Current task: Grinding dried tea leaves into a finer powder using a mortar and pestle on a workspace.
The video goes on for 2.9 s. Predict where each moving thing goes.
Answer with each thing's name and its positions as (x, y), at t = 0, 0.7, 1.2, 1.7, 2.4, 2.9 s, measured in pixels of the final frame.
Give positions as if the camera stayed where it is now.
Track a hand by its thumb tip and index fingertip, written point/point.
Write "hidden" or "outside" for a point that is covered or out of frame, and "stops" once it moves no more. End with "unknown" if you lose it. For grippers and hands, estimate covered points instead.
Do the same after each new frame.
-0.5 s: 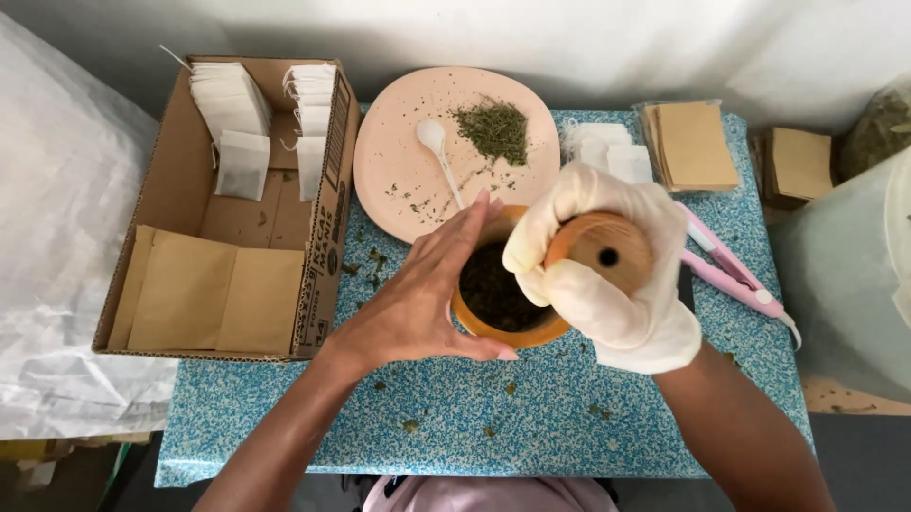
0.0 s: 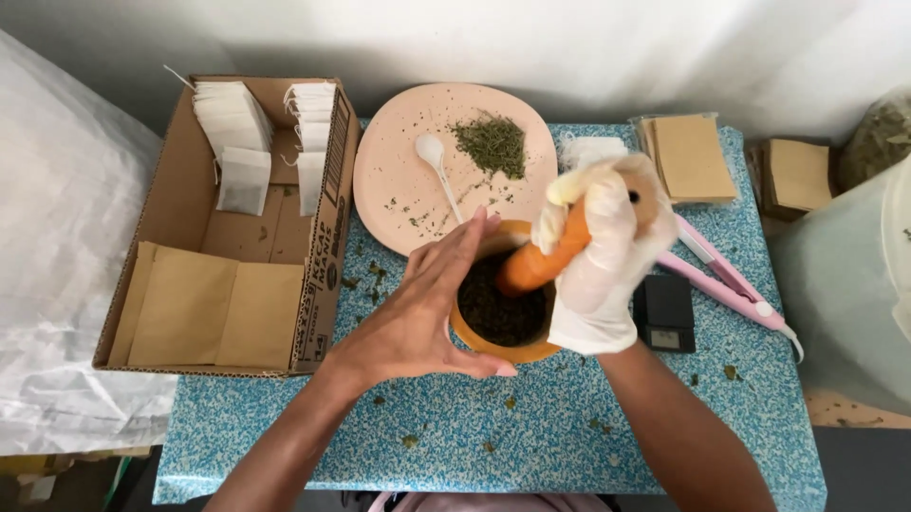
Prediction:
orange wooden pestle: (569, 238) (546, 257) (535, 236) (564, 270) (545, 240) (615, 246)
right hand: (606, 181)/(578, 192) (519, 208)/(524, 222) (577, 142)/(543, 178) (538, 243)/(542, 233) (589, 150)/(567, 184) (706, 167)/(647, 202)

